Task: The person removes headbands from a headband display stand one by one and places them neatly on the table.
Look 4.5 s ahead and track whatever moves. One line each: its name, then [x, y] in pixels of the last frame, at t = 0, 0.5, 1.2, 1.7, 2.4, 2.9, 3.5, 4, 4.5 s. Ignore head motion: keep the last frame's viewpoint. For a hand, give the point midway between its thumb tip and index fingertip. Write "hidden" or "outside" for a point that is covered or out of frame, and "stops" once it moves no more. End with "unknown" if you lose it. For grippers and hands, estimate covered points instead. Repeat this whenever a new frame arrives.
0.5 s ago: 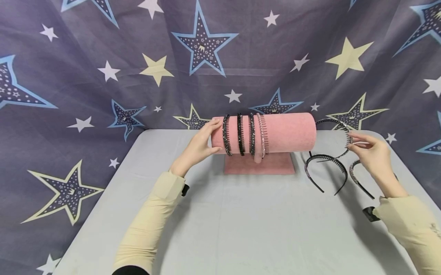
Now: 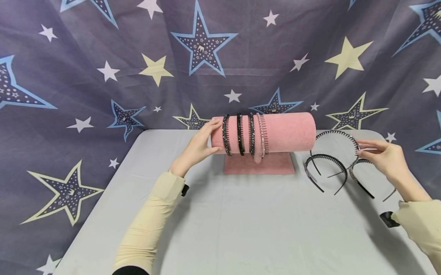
black toothed headband: [339, 132] [342, 142] [345, 162] [339, 178] [335, 189] [334, 193] [333, 195] [333, 196] [338, 197]
right hand: [349, 145] [356, 155] [360, 173] [357, 186] [352, 196] [351, 200] [349, 202] [348, 204] unknown

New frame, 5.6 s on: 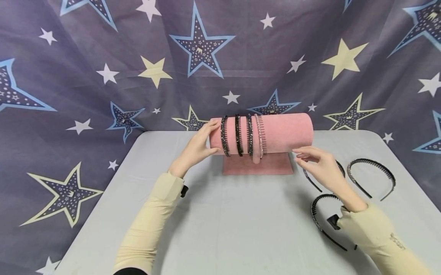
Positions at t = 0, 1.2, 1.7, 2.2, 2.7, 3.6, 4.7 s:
pink toothed headband: [262, 134] [262, 134] [261, 132] [261, 132] [265, 130] [279, 129] [295, 127]
right hand: [290, 155] [259, 141] [256, 140] [255, 140] [260, 139] [272, 139] [290, 138]

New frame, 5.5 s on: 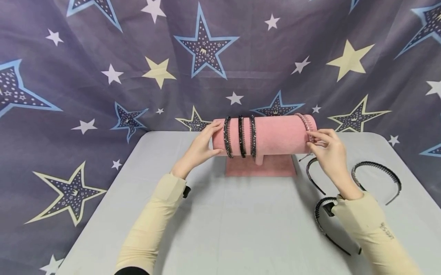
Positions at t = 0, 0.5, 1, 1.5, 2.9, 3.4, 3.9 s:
pink toothed headband: [308, 127] [314, 125] [319, 123] [330, 122] [347, 129] [356, 136] [370, 147]
right hand: [303, 138] [308, 137] [315, 135] [327, 134] [362, 143] [369, 150] [382, 158]

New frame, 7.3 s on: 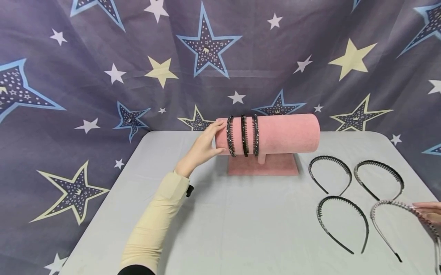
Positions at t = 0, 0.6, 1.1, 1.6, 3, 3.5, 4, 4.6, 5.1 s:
pink toothed headband: [398, 203] [407, 205] stops
right hand: [412, 207] [389, 183] [362, 168] [343, 153] [299, 133] [294, 134] stops

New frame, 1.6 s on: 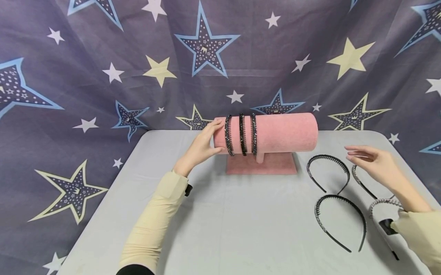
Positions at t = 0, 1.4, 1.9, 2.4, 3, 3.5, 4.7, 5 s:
right hand: [340, 152] [297, 132] [292, 133] stops

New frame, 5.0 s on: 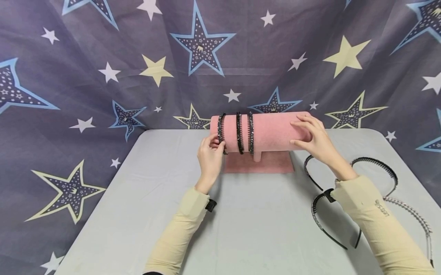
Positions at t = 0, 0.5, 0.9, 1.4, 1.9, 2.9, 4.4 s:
black rhinestone headband: [220, 132] [216, 132] [213, 132] [210, 133] [207, 132] [194, 131] [195, 147]
left hand: [217, 138] [213, 138] [209, 138] [206, 138] [202, 138] [190, 139] [180, 160]

